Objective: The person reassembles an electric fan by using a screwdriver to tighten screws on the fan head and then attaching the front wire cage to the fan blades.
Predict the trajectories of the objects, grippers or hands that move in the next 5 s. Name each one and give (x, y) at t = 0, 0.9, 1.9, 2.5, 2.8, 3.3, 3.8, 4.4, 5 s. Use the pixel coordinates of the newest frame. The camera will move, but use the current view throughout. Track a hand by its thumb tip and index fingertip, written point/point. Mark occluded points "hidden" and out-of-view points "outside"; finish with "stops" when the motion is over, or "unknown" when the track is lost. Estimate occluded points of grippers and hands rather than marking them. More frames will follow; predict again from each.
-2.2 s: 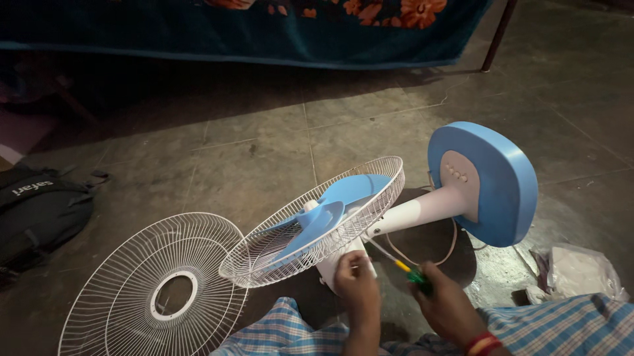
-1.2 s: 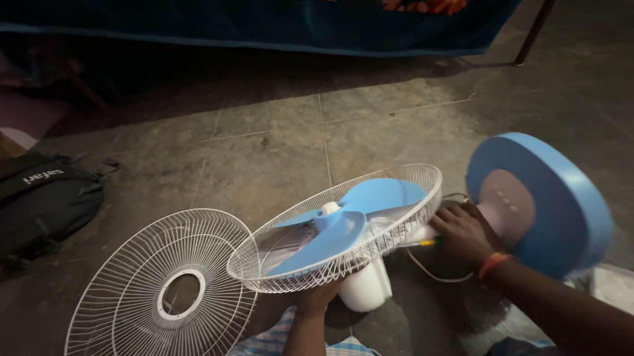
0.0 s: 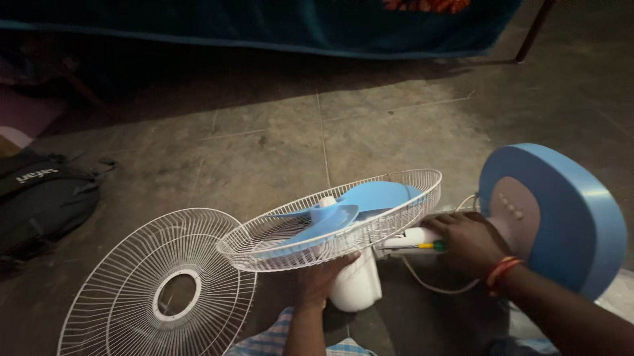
green-handled screwdriver: (430, 245) (433, 239) (434, 234) (411, 274) (417, 278) (408, 277) (402, 291) (411, 279) (407, 283)
left hand: (357, 259)/(341, 234) (357, 253)/(339, 225) (364, 258)/(339, 230) (373, 258)/(333, 238) (373, 270)/(321, 254) (379, 259)/(344, 257) (393, 266)/(404, 266) (397, 262)/(408, 264) (405, 262)/(414, 266)
right hand: (439, 251)/(419, 213) (440, 241)/(425, 206) (440, 246)/(415, 216) (416, 286)/(404, 280) (419, 291)/(411, 286) (408, 280)/(403, 276) (421, 297)/(404, 296) (411, 305)/(424, 282) (414, 319)/(407, 310)

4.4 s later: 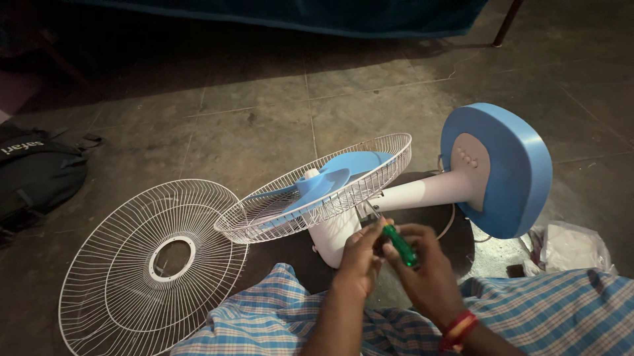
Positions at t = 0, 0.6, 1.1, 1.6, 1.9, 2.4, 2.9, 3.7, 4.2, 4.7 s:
green-handled screwdriver: (391, 233) (387, 237) (378, 239) (398, 232) stops
left hand: (380, 220)/(389, 223) (386, 220)/(394, 225) (370, 220)/(390, 215) (392, 225)/(394, 235) (393, 226)/(400, 227) (392, 225)/(401, 236) (386, 225)/(405, 222) (396, 229)/(401, 230) (384, 230)/(399, 219) (399, 226)/(404, 233)
right hand: (391, 252)/(402, 234) (393, 264)/(387, 255) (397, 251)/(382, 268) (400, 252)/(409, 237) (424, 228)/(410, 233) (399, 259)/(404, 244) (427, 240)/(405, 257) (395, 255)/(407, 244) (411, 239)/(393, 253) (396, 252)/(406, 239)

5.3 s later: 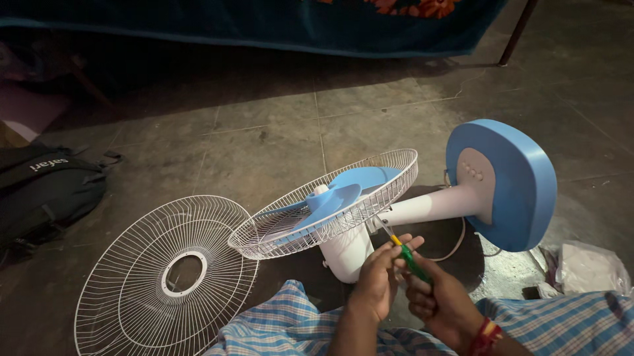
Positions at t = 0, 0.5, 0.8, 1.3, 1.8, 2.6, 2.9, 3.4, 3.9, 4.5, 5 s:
left hand: (395, 248)/(408, 238) (396, 241)/(402, 238) (393, 246)/(402, 235) (398, 244)/(407, 238) (402, 243)/(404, 242) (411, 247)/(406, 250) (402, 244)/(408, 240) (405, 240)/(408, 247) (397, 248)/(403, 240) (406, 246)/(410, 250) (392, 249)/(403, 234)
right hand: (413, 263)/(401, 266) (416, 258)/(411, 261) (415, 261)/(400, 269) (418, 255)/(407, 271) (411, 275)/(422, 262) (410, 272)/(415, 258) (431, 242)/(415, 261) (413, 271)/(418, 255) (425, 249)/(409, 273) (407, 268)/(414, 262) (414, 251)/(404, 263)

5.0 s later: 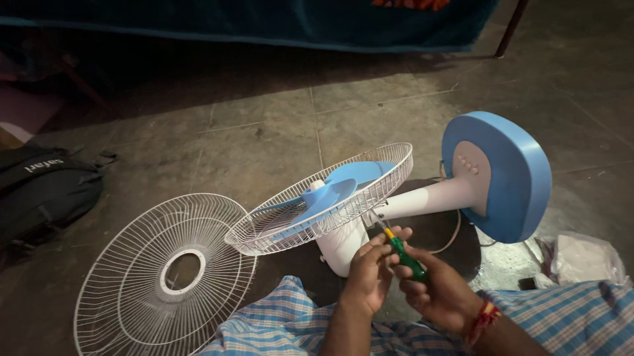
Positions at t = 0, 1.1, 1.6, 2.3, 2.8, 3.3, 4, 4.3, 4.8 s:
green-handled screwdriver: (397, 245) (401, 254) (386, 254) (399, 253) (387, 274) (429, 194) (422, 209) (392, 235) (396, 231)
left hand: (388, 247)/(398, 232) (405, 247)/(402, 242) (372, 238)/(390, 238) (387, 240)/(392, 243) (352, 227)/(344, 222) (357, 238)/(329, 219) (355, 235)/(331, 215) (352, 234)/(327, 215) (356, 237)/(334, 221)
right hand: (409, 248)/(399, 261) (397, 270)/(409, 265) (388, 276)/(389, 276) (399, 274)/(407, 272) (402, 296)/(399, 276) (436, 201)/(443, 189) (431, 210)/(427, 208) (401, 236)/(394, 229) (400, 237)/(391, 227)

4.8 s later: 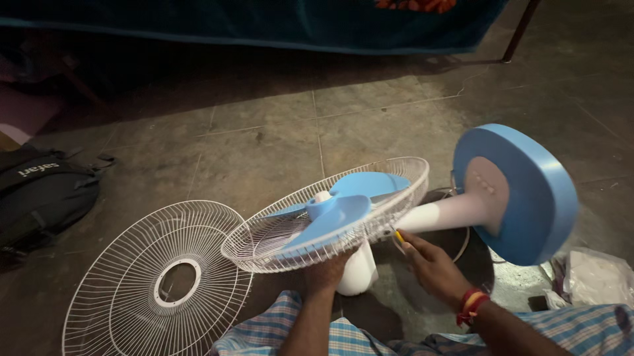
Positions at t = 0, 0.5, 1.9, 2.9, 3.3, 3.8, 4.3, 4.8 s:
blue and white table fan: (404, 220) (399, 221) (403, 223) (402, 227) (403, 212) (407, 210) (410, 203) (379, 206)
green-handled screwdriver: (400, 238) (429, 243) hidden hidden (302, 327) (281, 301) (308, 289) (357, 294)
left hand: (359, 244)/(337, 226) (359, 241)/(316, 223) (345, 256)/(329, 239) (296, 257)/(297, 254) (263, 284)/(280, 280) (282, 264)/(278, 266) (319, 280)/(308, 294) (372, 261)/(340, 258)
right hand: (404, 245)/(395, 234) (412, 244)/(417, 257) (399, 241)/(410, 227) (443, 227)/(444, 224) (446, 227)/(446, 223) (447, 221)/(448, 217) (445, 203)/(445, 197) (404, 205)/(400, 192)

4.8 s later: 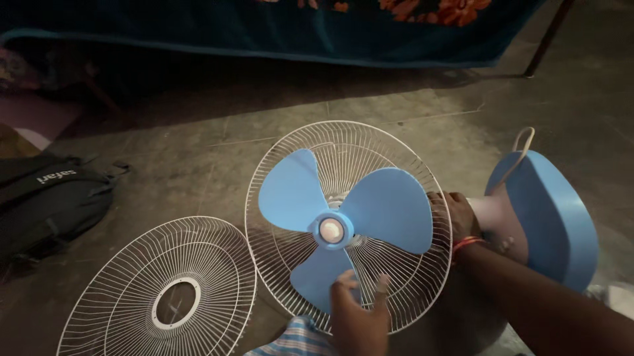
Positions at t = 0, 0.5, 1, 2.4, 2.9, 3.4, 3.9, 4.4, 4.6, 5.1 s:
blue and white table fan: (398, 223) (407, 219) (411, 206) (399, 220) (394, 231) (394, 234) (398, 228) stops
green-handled screwdriver: (372, 313) (429, 323) (398, 306) (260, 313) (335, 327) (403, 285) (416, 297) (417, 290) stops
left hand: (389, 282)/(356, 275) (423, 323)/(426, 317) (407, 303)/(399, 293) (260, 306)/(278, 320) (309, 273)/(322, 274) (396, 266)/(376, 262) (378, 238)/(381, 215) (380, 227)/(382, 221) (381, 225)/(381, 222) (390, 243)/(383, 218)
right hand: (425, 223)/(421, 209) (437, 230)/(431, 212) (454, 212)/(455, 191) (436, 226)/(435, 195) (425, 246)/(433, 207) (418, 304)/(413, 308) (427, 312)/(426, 325) (429, 309)/(427, 321) (428, 307)/(428, 320) (428, 307)/(435, 311)

